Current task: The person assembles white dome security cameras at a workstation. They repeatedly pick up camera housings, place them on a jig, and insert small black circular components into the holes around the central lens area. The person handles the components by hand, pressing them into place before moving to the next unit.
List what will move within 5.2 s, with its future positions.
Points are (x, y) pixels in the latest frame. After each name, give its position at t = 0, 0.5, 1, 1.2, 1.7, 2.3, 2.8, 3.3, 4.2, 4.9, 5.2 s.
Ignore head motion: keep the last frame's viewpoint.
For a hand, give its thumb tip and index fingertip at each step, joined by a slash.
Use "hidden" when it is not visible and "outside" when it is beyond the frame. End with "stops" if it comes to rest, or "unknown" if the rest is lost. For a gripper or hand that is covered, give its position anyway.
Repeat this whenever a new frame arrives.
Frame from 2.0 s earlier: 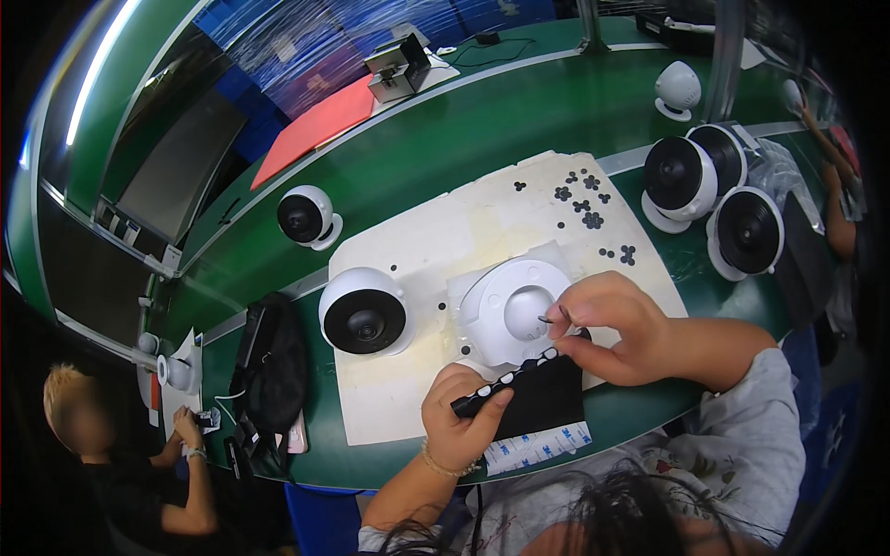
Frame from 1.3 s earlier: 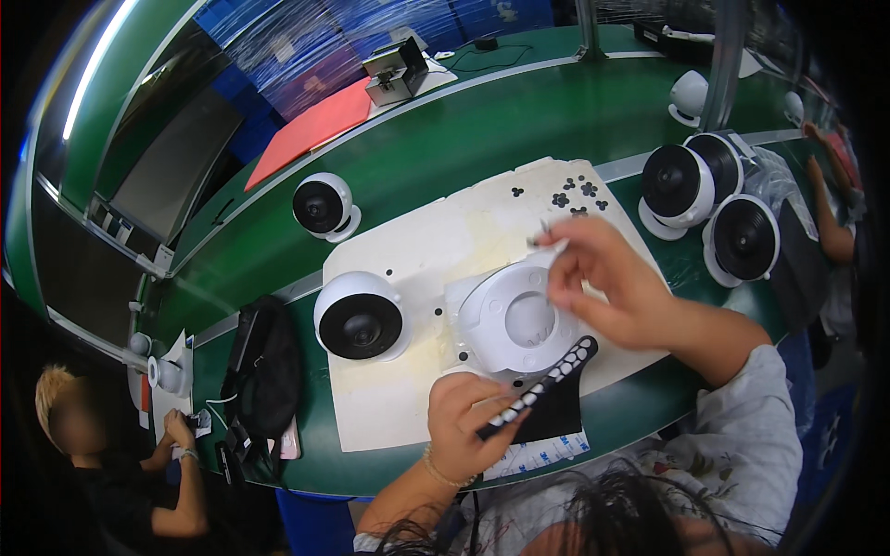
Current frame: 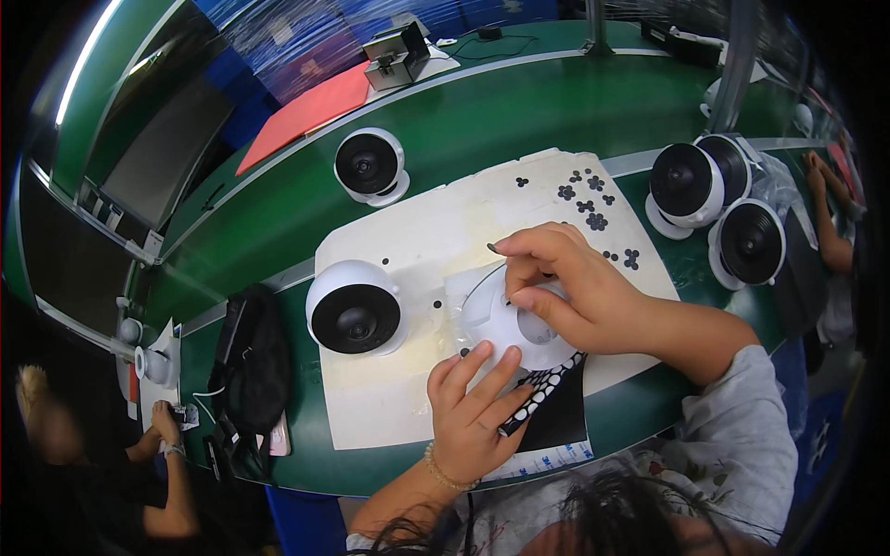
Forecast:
white dome camera: (509, 314) (507, 316) (520, 303) (519, 306) (521, 305) (516, 310) (515, 312) (520, 311) (537, 115) stops
white dome camera: (355, 309) (355, 309) (355, 309) (355, 309) (355, 309) (355, 309) (355, 309) (355, 309) (355, 309) (328, 306) (425, 309)
black sheet of adhesive pads: (548, 398) (547, 399) (544, 401) (544, 403) (543, 401) (548, 392) (548, 393) (551, 391) (578, 394) (572, 395) (566, 404)
left hand: (520, 406)/(525, 386) (520, 405)/(525, 385) (518, 399)/(522, 382) (519, 398)/(521, 383) (518, 395)/(519, 383) (510, 396)/(514, 383) (509, 397)/(511, 385) (515, 400)/(517, 385) (547, 428)/(560, 415) (538, 425)/(556, 392) (539, 428)/(555, 397)
right hand: (529, 298)/(497, 252) (525, 303)/(494, 262) (559, 346)/(552, 330) (553, 355)/(551, 348) (564, 362)/(553, 346) (584, 342)/(583, 332) (577, 335)/(574, 324) (580, 311)/(557, 292) (456, 310)/(445, 294) (396, 340)/(379, 326) (438, 282)/(420, 249)

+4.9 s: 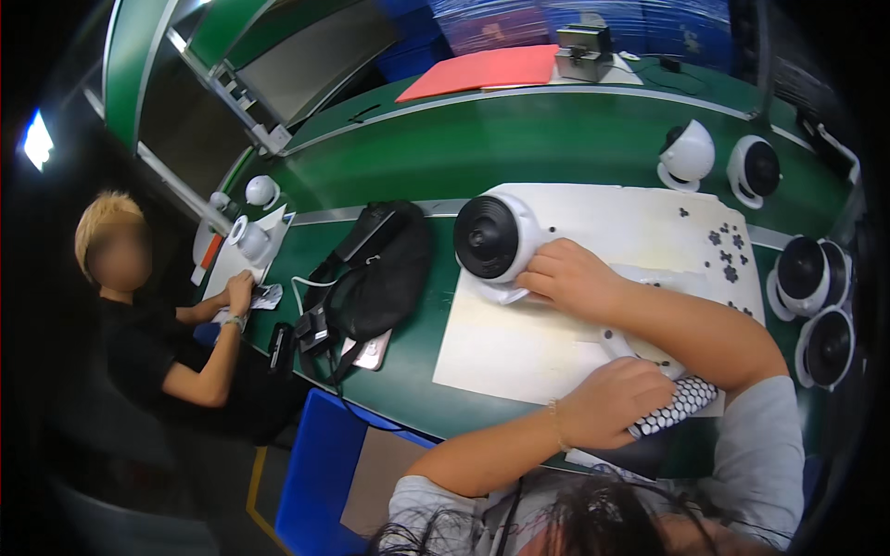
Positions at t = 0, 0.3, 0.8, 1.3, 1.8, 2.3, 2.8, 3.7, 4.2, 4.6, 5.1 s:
white dome camera: (498, 243) (623, 275) (679, 315) (695, 309) (695, 309) (695, 309) (695, 309) (695, 309) (695, 309) (691, 311) (687, 314)
black sheet of adhesive pads: (676, 406) (668, 412) (655, 397) (664, 388) (668, 386) (666, 389) (669, 390) (665, 394) (660, 393) (659, 398) (656, 400)
small black round pad: hidden hidden hidden hidden hidden hidden hidden hidden hidden (731, 290) (713, 288)
left hand: (636, 424)/(667, 397) (636, 426)/(665, 402) (630, 397)/(637, 380) (627, 383)/(619, 373) (640, 377)/(625, 369) (634, 381)/(613, 387) (630, 387)/(613, 385) (630, 392)/(622, 387) (627, 389)/(616, 388) (627, 400)/(638, 386) (621, 402)/(634, 385)
right hand: (541, 301)/(531, 282) (634, 259)/(624, 225) (696, 306)/(685, 264) (707, 379)/(710, 351) (700, 378)/(717, 328) (698, 387)/(720, 331) (707, 379)/(732, 315) (700, 392)/(704, 374) (698, 401)/(699, 380) (727, 307)/(750, 226) (718, 291)/(726, 213)

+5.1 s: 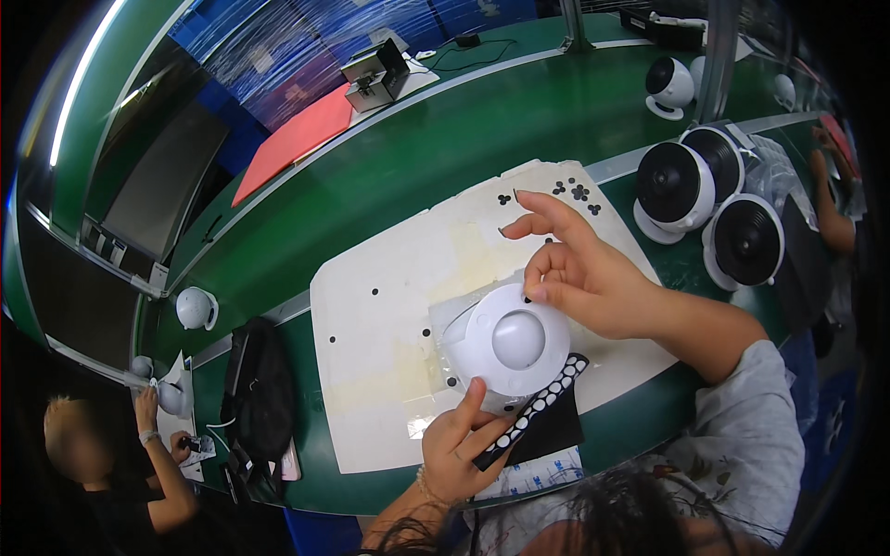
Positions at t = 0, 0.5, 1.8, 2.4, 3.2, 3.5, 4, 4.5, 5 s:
white dome camera: (508, 341) (506, 342) (483, 351) (491, 351) (500, 349) (504, 346) (508, 343) (510, 348) (503, 354)
left hand: (504, 431)/(501, 418) (502, 430)/(499, 417) (506, 425)/(506, 409) (501, 418)/(499, 408) stops
right hand: (545, 290)/(516, 200) (552, 293)/(525, 231) (521, 333)/(485, 304) (526, 379)/(527, 371) (541, 410)/(534, 393) (558, 396)/(557, 387) unknown

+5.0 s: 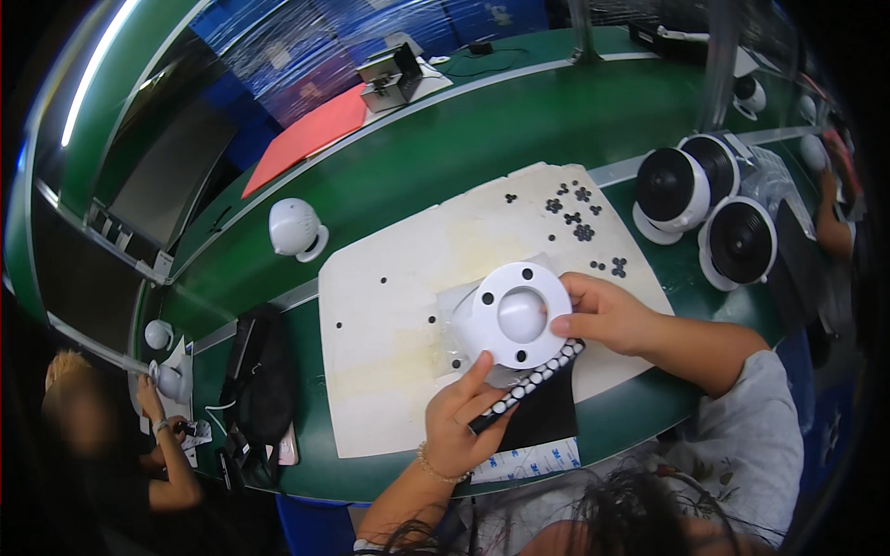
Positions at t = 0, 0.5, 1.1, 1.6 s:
white dome camera: (512, 316) (531, 119) (549, 120) (549, 120)
white dome camera: (296, 229) (296, 229) (300, 216) (317, 293)
black sheet of adhesive pads: (535, 398) (525, 390) (540, 439) (545, 408)
left hand: (506, 402)/(502, 387) (507, 382)/(505, 362) (514, 430)/(533, 416) (523, 417)/(533, 393)
right hand: (553, 318)/(535, 300) (542, 163)/(539, 158) (340, 262)/(337, 237) (428, 206)/(435, 208)

